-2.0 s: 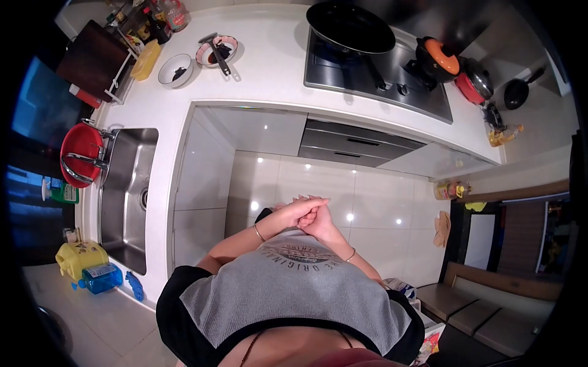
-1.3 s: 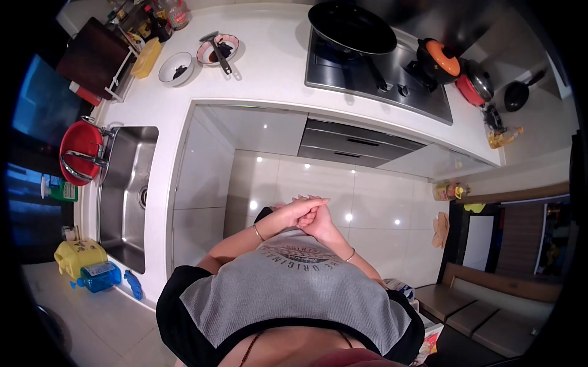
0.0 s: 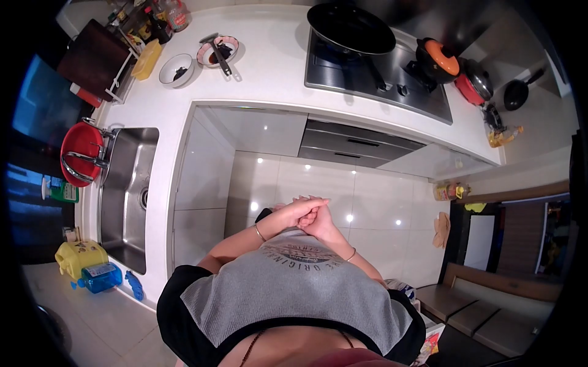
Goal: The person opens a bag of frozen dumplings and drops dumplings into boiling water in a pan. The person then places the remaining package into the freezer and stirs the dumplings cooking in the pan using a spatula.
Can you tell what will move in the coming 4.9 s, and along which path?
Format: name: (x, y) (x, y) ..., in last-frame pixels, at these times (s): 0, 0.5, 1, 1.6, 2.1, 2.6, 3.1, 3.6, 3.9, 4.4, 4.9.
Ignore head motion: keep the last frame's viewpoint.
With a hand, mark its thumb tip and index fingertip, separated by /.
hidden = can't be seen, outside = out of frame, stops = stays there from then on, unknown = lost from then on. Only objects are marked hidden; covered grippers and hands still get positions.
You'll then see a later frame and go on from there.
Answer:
left hand: (328, 198)/(312, 210) (327, 197)/(313, 210) (329, 199)/(316, 210) (327, 198)/(313, 210) (323, 192)/(311, 206) (323, 189)/(317, 206) (321, 185)/(318, 185) (313, 184)/(317, 197) (307, 192)/(311, 203) (316, 182)/(317, 187) (307, 176)/(306, 182)
right hand: (312, 196)/(302, 199) (311, 197)/(306, 203) (313, 198)/(304, 201) (312, 196)/(301, 199) (308, 194)/(300, 199) (310, 189)/(301, 194) (320, 177)/(311, 179) (308, 182)/(290, 187) (304, 189)/(289, 193) (331, 183)/(319, 182) (347, 183)/(340, 180)

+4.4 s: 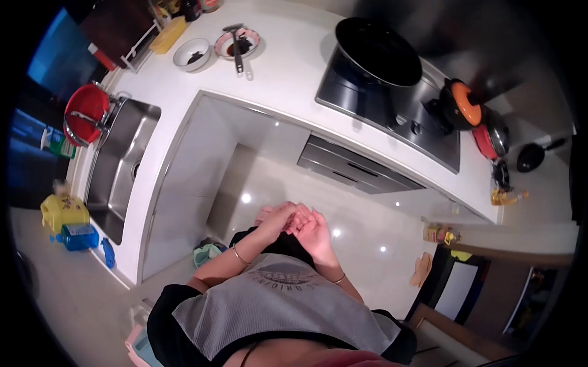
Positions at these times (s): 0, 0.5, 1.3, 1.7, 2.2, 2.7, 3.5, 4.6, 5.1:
left hand: (297, 206)/(297, 212) (289, 199)/(287, 204) (245, 191)/(246, 194) (240, 188)/(239, 195) (258, 192)/(259, 197) (310, 204)/(302, 217) (303, 212)/(300, 219) (307, 221)/(304, 223) (307, 221)/(304, 225)
right hand: (313, 211)/(301, 206) (330, 214)/(324, 209) (395, 110)/(386, 117) (397, 111)/(391, 117) (335, 173)/(327, 174) (310, 196)/(286, 198) (296, 202)/(288, 206) (305, 212)/(297, 212) (306, 213)/(297, 215)

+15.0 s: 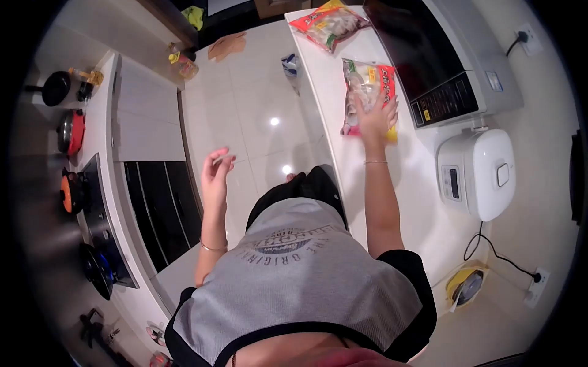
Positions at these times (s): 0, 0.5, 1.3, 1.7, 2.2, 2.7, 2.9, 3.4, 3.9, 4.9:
red and clear bag of frozen dumplings: (369, 96) (370, 99) (358, 156) (343, 144) (235, 181) (165, 254) (161, 278) (154, 310) (155, 309) (164, 286)
left hand: (227, 159)/(227, 150) (298, 164)/(299, 156) (326, 113)/(324, 118) (330, 128)/(330, 127) (228, 159)/(227, 153) (153, 259)/(148, 250) (151, 284)/(144, 278) (153, 317)/(146, 313) (155, 316)/(149, 312) (157, 285)/(158, 284)
right hand: (357, 99)/(387, 91) (356, 101)/(386, 91) (349, 168)/(374, 150) (350, 157)/(390, 124) (239, 162)/(240, 156) (155, 246)/(157, 243) (148, 273)/(149, 271) (148, 308)/(147, 308) (149, 309)/(148, 309) (157, 286)/(156, 287)

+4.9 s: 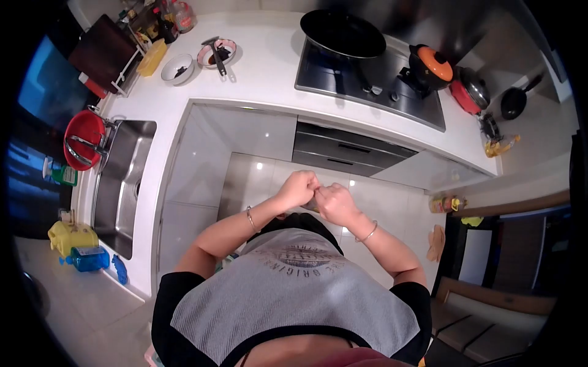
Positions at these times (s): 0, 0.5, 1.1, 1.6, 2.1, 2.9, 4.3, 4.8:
red and clear bag of frozen dumplings: (312, 203) (337, 164) (327, 175) (324, 177) (324, 181) (314, 191) (292, 171) (295, 185)
left hand: (316, 185)/(315, 186) (333, 137)/(339, 141) (327, 138)/(332, 141) (332, 154)/(335, 149) (319, 164)/(322, 159) (318, 173)/(316, 173) (301, 141)/(285, 160) (303, 161)/(310, 126)
right hand: (321, 202)/(321, 199) (353, 160)/(353, 157) (339, 166)/(344, 154) (336, 163)/(337, 160) (329, 164)/(333, 164) (327, 183)/(325, 176) (293, 188)/(303, 159) (314, 168)/(312, 162)

